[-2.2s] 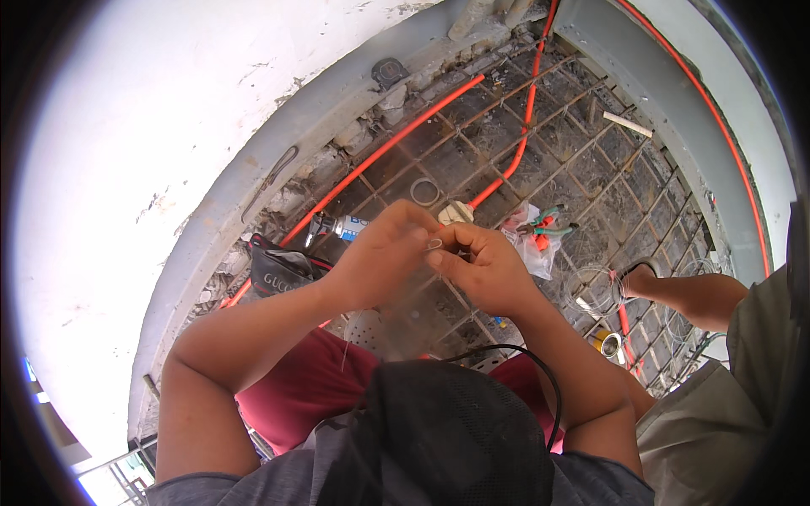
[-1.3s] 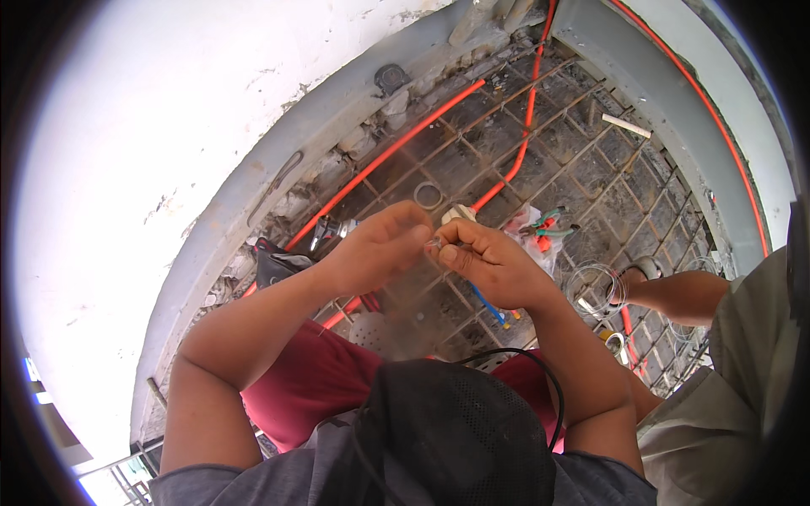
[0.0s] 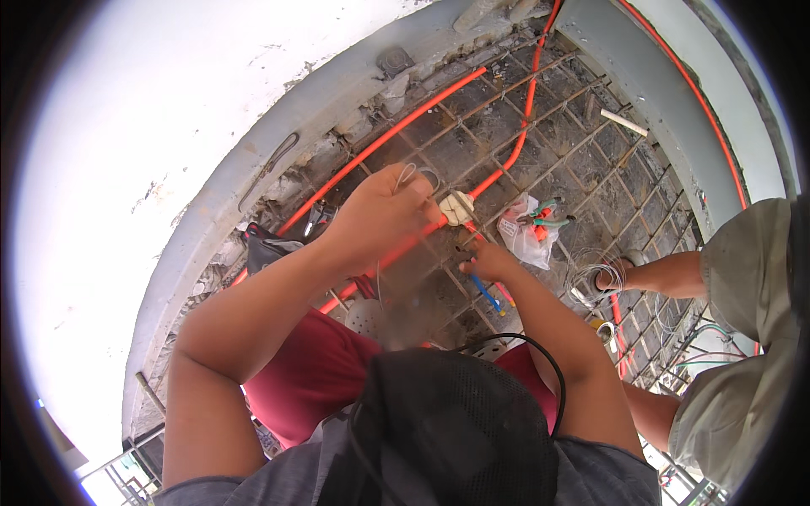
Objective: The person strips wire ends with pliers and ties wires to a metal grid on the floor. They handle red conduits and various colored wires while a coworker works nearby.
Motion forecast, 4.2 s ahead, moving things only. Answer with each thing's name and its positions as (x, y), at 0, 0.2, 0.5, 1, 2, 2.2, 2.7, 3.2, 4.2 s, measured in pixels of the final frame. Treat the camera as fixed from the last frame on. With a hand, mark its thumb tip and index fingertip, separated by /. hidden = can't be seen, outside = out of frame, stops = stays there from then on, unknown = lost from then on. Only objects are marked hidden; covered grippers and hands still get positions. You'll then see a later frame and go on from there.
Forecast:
thin silver tie wire: (406, 176) (413, 177) (440, 186) hidden hidden hidden hidden hidden hidden
large pliers with red and blue handles: (480, 283) (475, 272) (476, 271) (477, 240) hidden hidden hidden hidden hidden
left hand: (427, 183)/(429, 200) (439, 193)/(445, 201) (456, 197)/(462, 204) (425, 197)/(433, 192) unknown
right hand: (457, 268)/(469, 247) (474, 293)/(484, 266) (474, 280)/(483, 260) (457, 255)/(455, 262) unknown

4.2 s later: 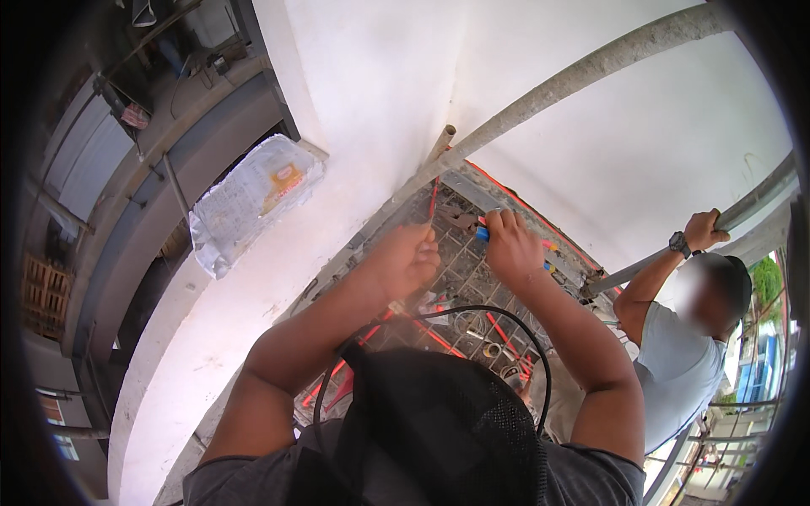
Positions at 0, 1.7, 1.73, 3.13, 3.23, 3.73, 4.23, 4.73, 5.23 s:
thin silver tie wire: (432, 220) (411, 199) (407, 196) (356, 205) (357, 204) (344, 195) (330, 191) (345, 210) (360, 206)
large pliers with red and blue handles: (487, 233) (481, 246) (483, 247) (437, 291) (441, 289) (443, 292) (431, 284) (439, 293) (439, 288)
left hand: (430, 225)/(423, 239) (424, 215)/(422, 227) (421, 214)/(421, 226) (365, 214)/(376, 242) (364, 209)/(371, 239) (351, 197)/(347, 238) (334, 200)/(346, 228) (361, 233)/(373, 250) (371, 228)/(370, 252)
right hand: (494, 236)/(491, 223) (494, 253)/(489, 239) (492, 254)/(488, 239) (438, 300)/(441, 276) (443, 302)/(444, 274) (446, 306)/(446, 277) (434, 296)/(436, 268) (447, 304)/(444, 277) (442, 299)/(443, 264)

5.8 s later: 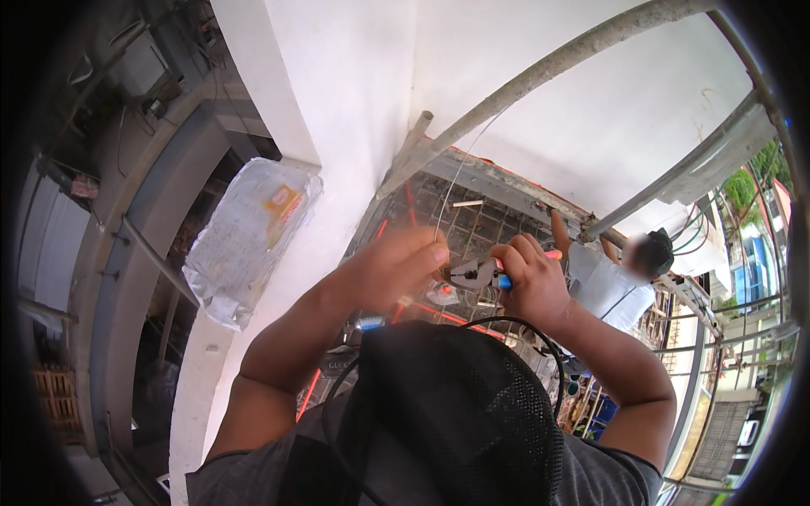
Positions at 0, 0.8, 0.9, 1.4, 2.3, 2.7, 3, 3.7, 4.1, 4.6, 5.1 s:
thin silver tie wire: (439, 223) (401, 216) (403, 217) (408, 223) (414, 225) (418, 220) (417, 227) (389, 220) stops
large pliers with red and blue handles: (501, 275) (468, 290) (466, 291) (470, 287) (476, 288) (478, 278) (476, 277) (448, 281) (448, 281) stops
left hand: (442, 247)/(431, 272) (417, 231)/(419, 244) (419, 233)/(421, 246) (424, 238)/(421, 252) (425, 244)/(421, 255) (425, 241)/(417, 259) (417, 246)/(409, 261) (400, 237)/(398, 242) (401, 235)/(397, 242) (397, 237)/(393, 242) (394, 240)/(391, 245)
right hand: (508, 278)/(494, 257) (452, 297)/(456, 295) (452, 296)/(458, 289) (459, 288)/(468, 274) (470, 294)/(475, 279) (468, 285)/(476, 273) (465, 284)/(471, 272) (436, 290)/(437, 267) (437, 291)/(445, 259) (438, 291)/(447, 257) (442, 286)/(446, 262)

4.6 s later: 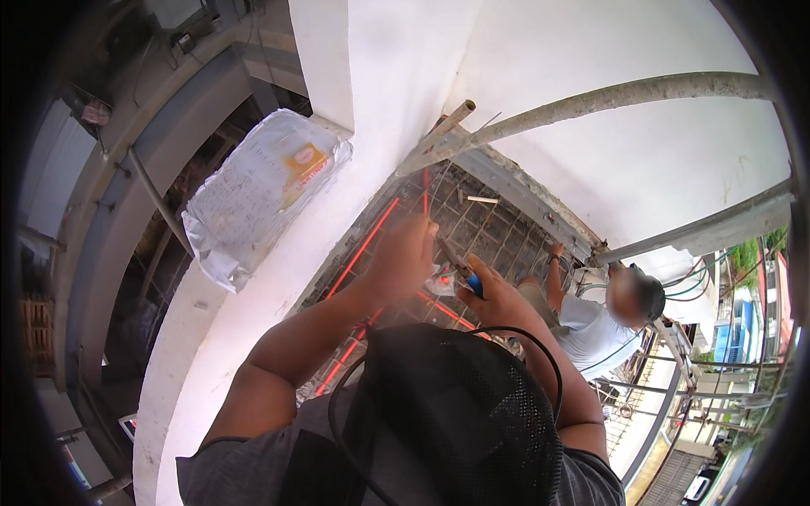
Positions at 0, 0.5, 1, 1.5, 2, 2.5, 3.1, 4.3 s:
thin silver tie wire: (430, 206) (425, 209) (416, 212) (425, 228) (421, 229) (431, 229) (414, 240) (414, 229)
large pliers with red and blue handles: (472, 281) (472, 277) (471, 287) (464, 297) (466, 297) (479, 284) (485, 287) (454, 297)
left hand: (433, 229)/(426, 232) (428, 231)/(423, 235) (424, 235)/(416, 242) (430, 250)/(423, 256) (427, 250)/(419, 260) (435, 245)/(421, 256) (425, 262)/(427, 274) (424, 244)/(428, 242)
right hand: (459, 292)/(472, 258) (464, 287)/(471, 263) (461, 294)/(468, 277) (455, 303)/(461, 290) (455, 303)/(463, 288) (487, 295)/(481, 277) (483, 301)/(481, 289) (444, 304)/(435, 302)

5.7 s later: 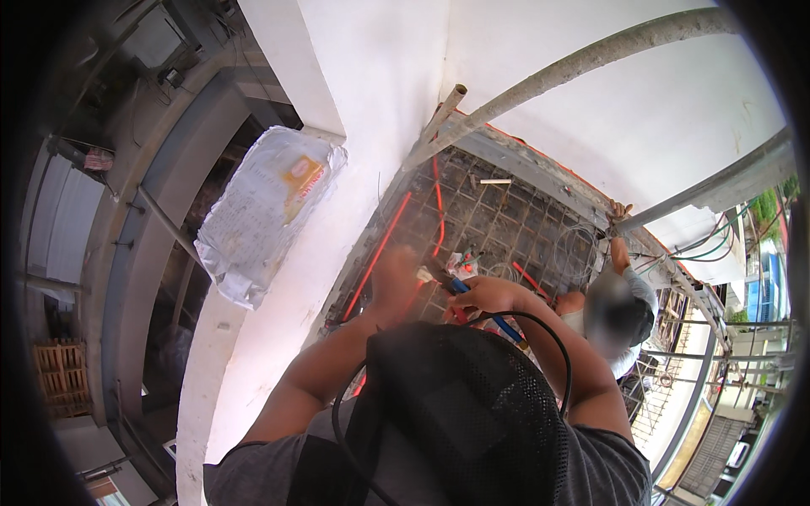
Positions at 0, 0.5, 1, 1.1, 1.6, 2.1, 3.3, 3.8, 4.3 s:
thin silver tie wire: (395, 238) (406, 230) (437, 248) (428, 264) (402, 312) (398, 301) (444, 250) (440, 250) (449, 249)
large pliers with red and blue handles: (461, 291) (481, 299) (501, 309) (501, 321) (503, 350) (475, 326) (461, 247) (457, 249) (458, 256)
left hand: (413, 251)/(413, 255) (426, 245)/(430, 257) (451, 262)/(451, 278) (440, 277)/(441, 292) (412, 328)/(412, 341) (409, 310)/(409, 321) (439, 257)/(438, 265) (433, 259)/(429, 268) (433, 258)/(429, 266)
right hand: (450, 299)/(452, 308) (471, 311)/(476, 315) (496, 319)/(499, 318) (497, 329)/(501, 331) (495, 355)/(501, 365) (468, 329)/(474, 335) (452, 242)/(450, 243) (448, 245)/(446, 246) (446, 253)/(445, 251)

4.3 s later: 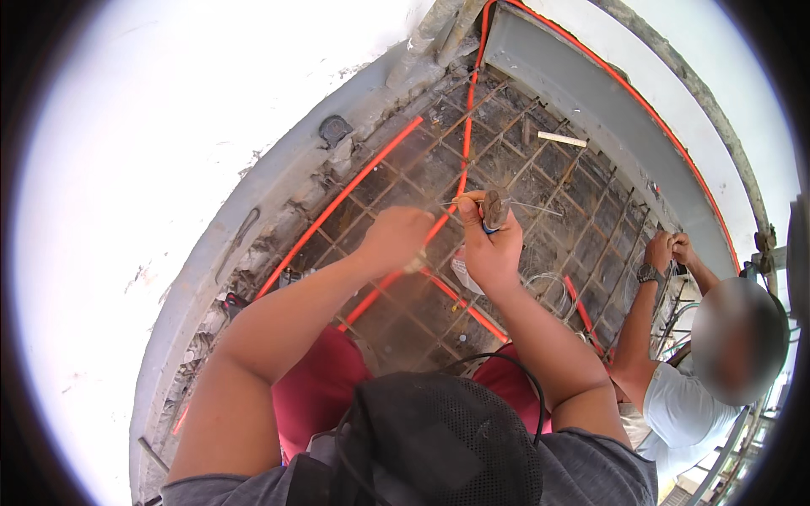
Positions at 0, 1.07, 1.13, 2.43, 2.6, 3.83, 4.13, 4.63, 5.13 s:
thin silver tie wire: (471, 201) (383, 169) (389, 170) (399, 193) (400, 194) (390, 193) (387, 196) (361, 215) (355, 216)
large pliers with red and blue handles: (492, 221) (441, 268) (443, 261) (433, 264) (431, 259) (422, 258) (427, 255) (419, 255) (420, 254)
left hand: (428, 216)/(412, 234) (391, 190)/(399, 200) (401, 198)/(408, 208) (392, 186)/(380, 205) (396, 187)/(382, 205) (390, 191)/(381, 203) (386, 189)/(378, 200) (390, 196)/(386, 200) (387, 193)/(386, 195)
right hand: (462, 204)/(461, 200) (427, 238)/(419, 263) (429, 233)/(422, 260) (425, 285)/(414, 272) (419, 287)/(412, 269) (413, 288)/(409, 270) (420, 283)/(412, 263) (409, 272)/(404, 262) (409, 269)/(402, 262)

